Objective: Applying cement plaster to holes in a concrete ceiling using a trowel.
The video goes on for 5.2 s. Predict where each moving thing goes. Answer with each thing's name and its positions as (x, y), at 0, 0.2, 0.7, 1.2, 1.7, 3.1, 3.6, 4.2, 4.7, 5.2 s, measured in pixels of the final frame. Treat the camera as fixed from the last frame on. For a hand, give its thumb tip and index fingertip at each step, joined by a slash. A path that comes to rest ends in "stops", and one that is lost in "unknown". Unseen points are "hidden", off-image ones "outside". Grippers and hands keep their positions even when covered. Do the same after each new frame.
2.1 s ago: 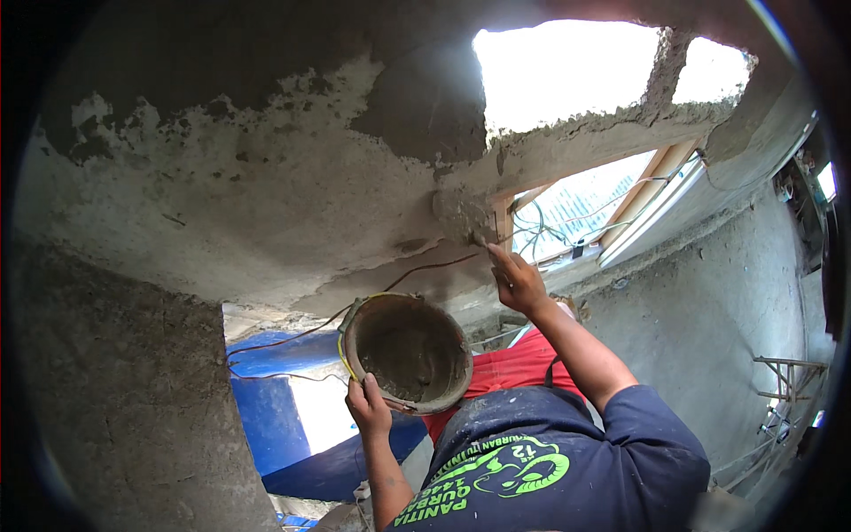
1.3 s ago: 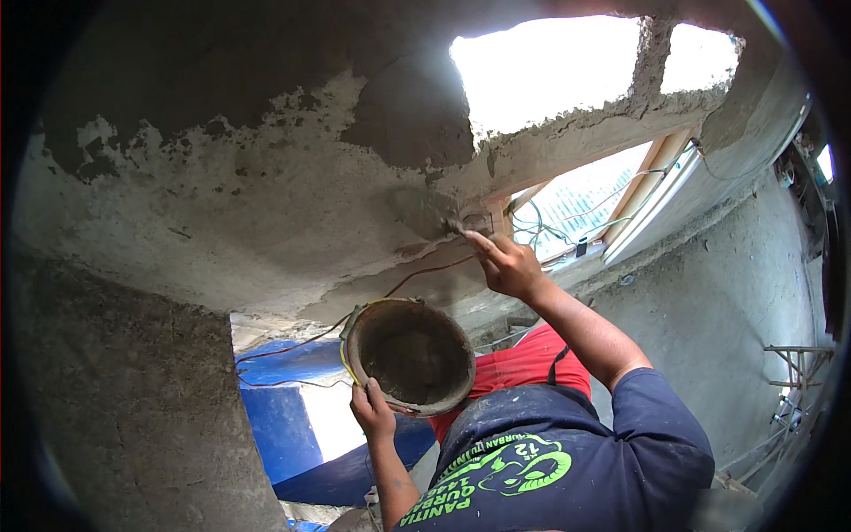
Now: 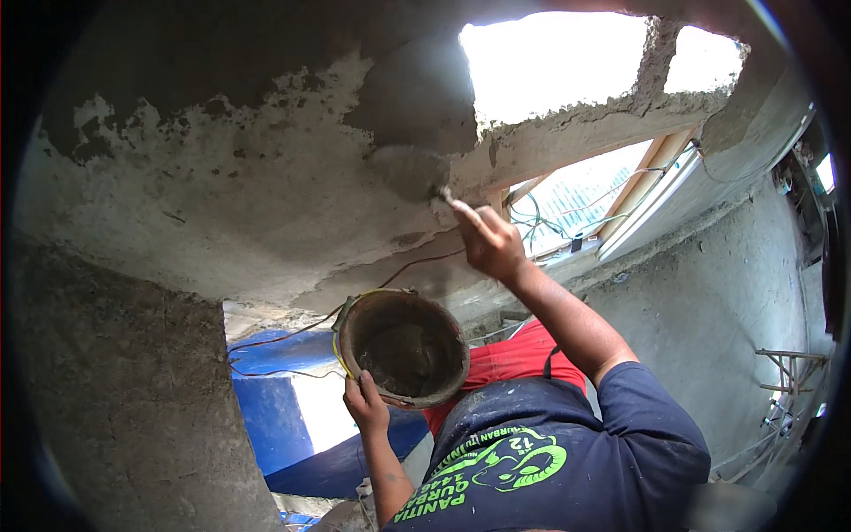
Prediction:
metal plastering trowel: (432, 186) (459, 197) (446, 179) (443, 261) (464, 335) (489, 241) (464, 188) (440, 194) (481, 178) (477, 169)
left hand: (364, 372)/(369, 380) (364, 371)/(369, 381) (366, 365)/(370, 376) (365, 373)/(368, 372) (382, 366)/(384, 375) (372, 363)/(378, 365) (371, 365)/(375, 371) stops
right hand: (466, 227)/(454, 203) (489, 234)/(479, 211) (477, 227)/(475, 196) (482, 281)/(474, 261) (499, 311)/(491, 303) (515, 282)/(506, 266) (489, 233)/(487, 207) (479, 236)/(468, 208) (506, 219)/(501, 193) (503, 217)/(499, 189)

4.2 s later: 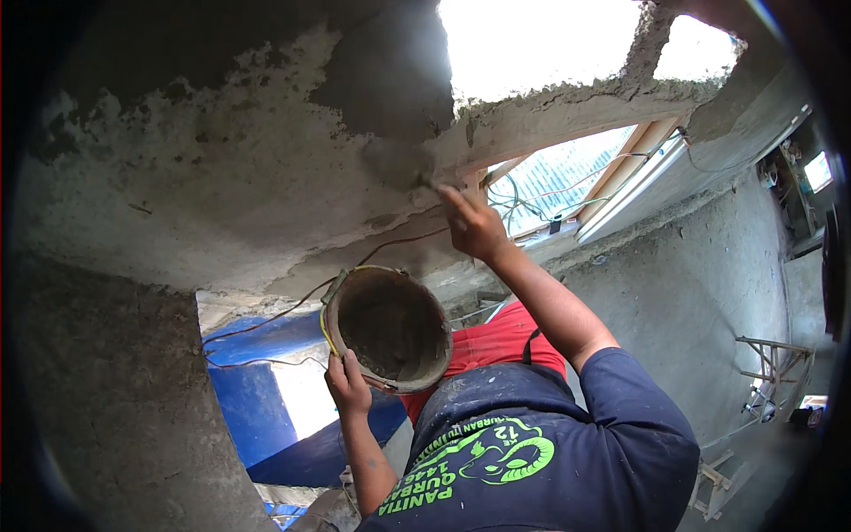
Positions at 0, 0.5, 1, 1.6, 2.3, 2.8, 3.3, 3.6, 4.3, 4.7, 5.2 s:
metal plastering trowel: (415, 174) (458, 158) (454, 149) (452, 161) (455, 298) (447, 311) (438, 327) (394, 355) (421, 335) (430, 313) (352, 103)
left hand: (347, 351)/(353, 357) (343, 356)/(349, 365) (344, 353)/(349, 361) (342, 356)/(347, 362) (341, 352)/(343, 357) (351, 360)/(346, 358) (357, 361)/(353, 358) (356, 368)/(348, 359) (351, 359)/(354, 366) stops
right hand: (455, 218)/(444, 189) (483, 200)/(478, 174) (480, 199)/(476, 170) (477, 210)/(473, 180) (480, 317)/(481, 303) (478, 324)/(476, 322) (473, 312)/(472, 307) (423, 343)/(415, 334) (445, 326)/(452, 339) (459, 314)/(462, 326) (388, 187)/(389, 129)

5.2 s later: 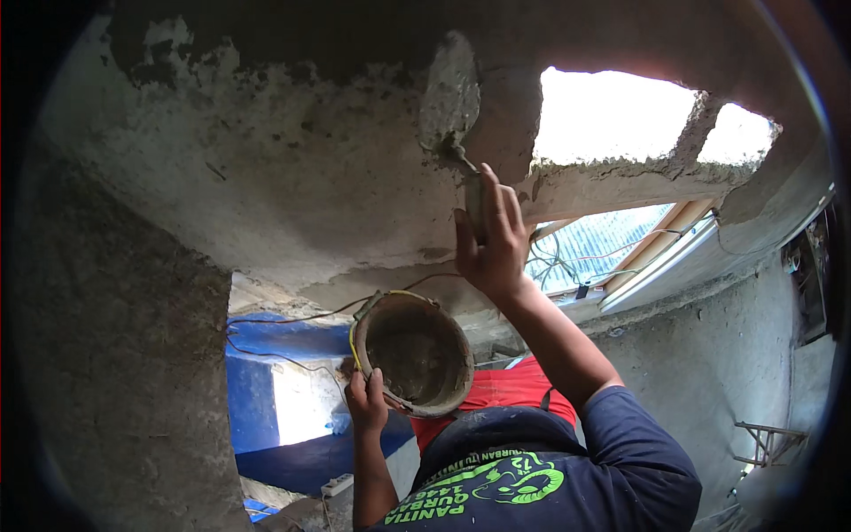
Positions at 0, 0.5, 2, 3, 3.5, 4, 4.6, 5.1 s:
metal plastering trowel: (455, 137) (413, 223) (491, 135) (381, 197) (415, 164) (452, 154) (406, 110) (436, 154)
right hand: (467, 219)/(484, 169) (455, 276)/(451, 233) (507, 211)/(519, 171) (434, 247)/(415, 206) (437, 233)/(431, 191) (465, 219)/(472, 184) (432, 190)/(423, 143) (469, 217)/(466, 177)

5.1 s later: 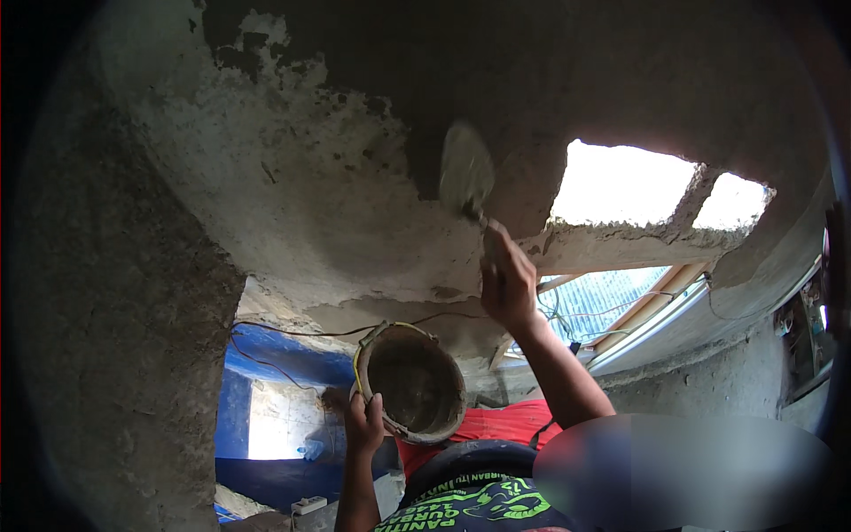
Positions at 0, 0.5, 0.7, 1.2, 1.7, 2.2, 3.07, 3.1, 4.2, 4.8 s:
metal plastering trowel: (471, 199) (454, 221) (524, 157) (525, 167) (474, 218) (456, 271) (479, 305) (484, 295) (447, 268) (473, 277)
right hand: (490, 259)/(493, 223) (482, 273)/(480, 241) (532, 226)/(534, 192) (535, 232)/(537, 200) (501, 267)/(499, 236) (481, 315)/(482, 283) (485, 335)/(492, 319) (488, 330)/(495, 314) (472, 300)/(475, 284) (477, 315)/(486, 303)

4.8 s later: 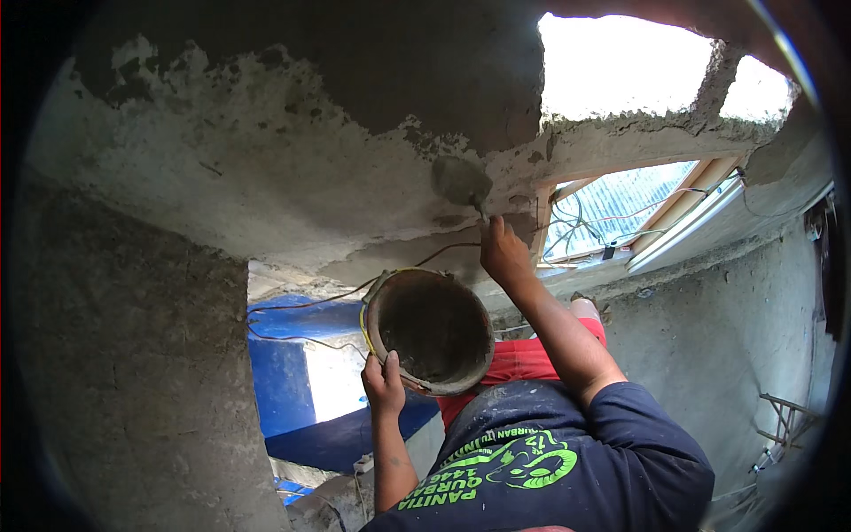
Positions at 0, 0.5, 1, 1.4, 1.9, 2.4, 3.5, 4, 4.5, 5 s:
metal plastering trowel: (472, 196) (499, 310) (474, 349) (489, 312) (474, 359) (456, 361) (439, 162) (468, 191) (463, 192) (489, 227)
left hand: (392, 353)/(391, 361) (397, 346)/(394, 354) (413, 347)/(410, 351) (408, 350)/(405, 353) (412, 347)/(408, 353) (413, 346)/(409, 354) (401, 349)/(401, 355) (400, 348)/(399, 356) (398, 351)/(396, 362) (402, 347)/(401, 355)
right hand: (486, 237)/(494, 221) (531, 314)/(531, 301) (493, 336)/(493, 333) (512, 293)/(513, 292) (497, 339)/(510, 341) (484, 334)/(495, 333) (478, 215)/(465, 181) (494, 238)/(487, 207) (491, 233)/(480, 208) (513, 263)/(507, 237)

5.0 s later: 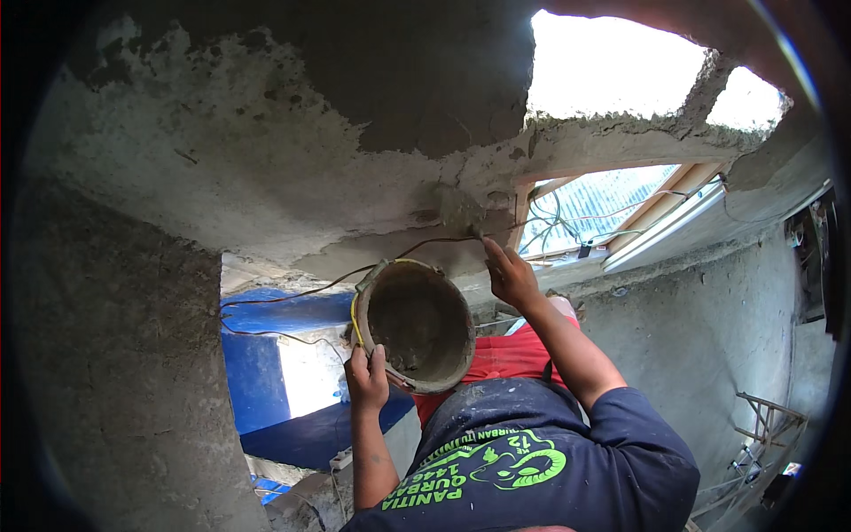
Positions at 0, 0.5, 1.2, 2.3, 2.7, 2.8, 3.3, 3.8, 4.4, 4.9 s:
metal plastering trowel: (469, 225) (435, 212) (500, 217) (521, 193) (494, 247) (479, 272) (496, 150) (516, 162) (517, 159) (492, 269)
right hand: (493, 261)/(487, 235) (475, 240)/(460, 217) (523, 256)/(517, 229) (539, 234)/(536, 208) (518, 291)/(519, 268) (515, 303)/(512, 278) (526, 197)/(524, 173) (549, 199)/(542, 177) (544, 204)/(540, 180) (515, 297)/(518, 280)

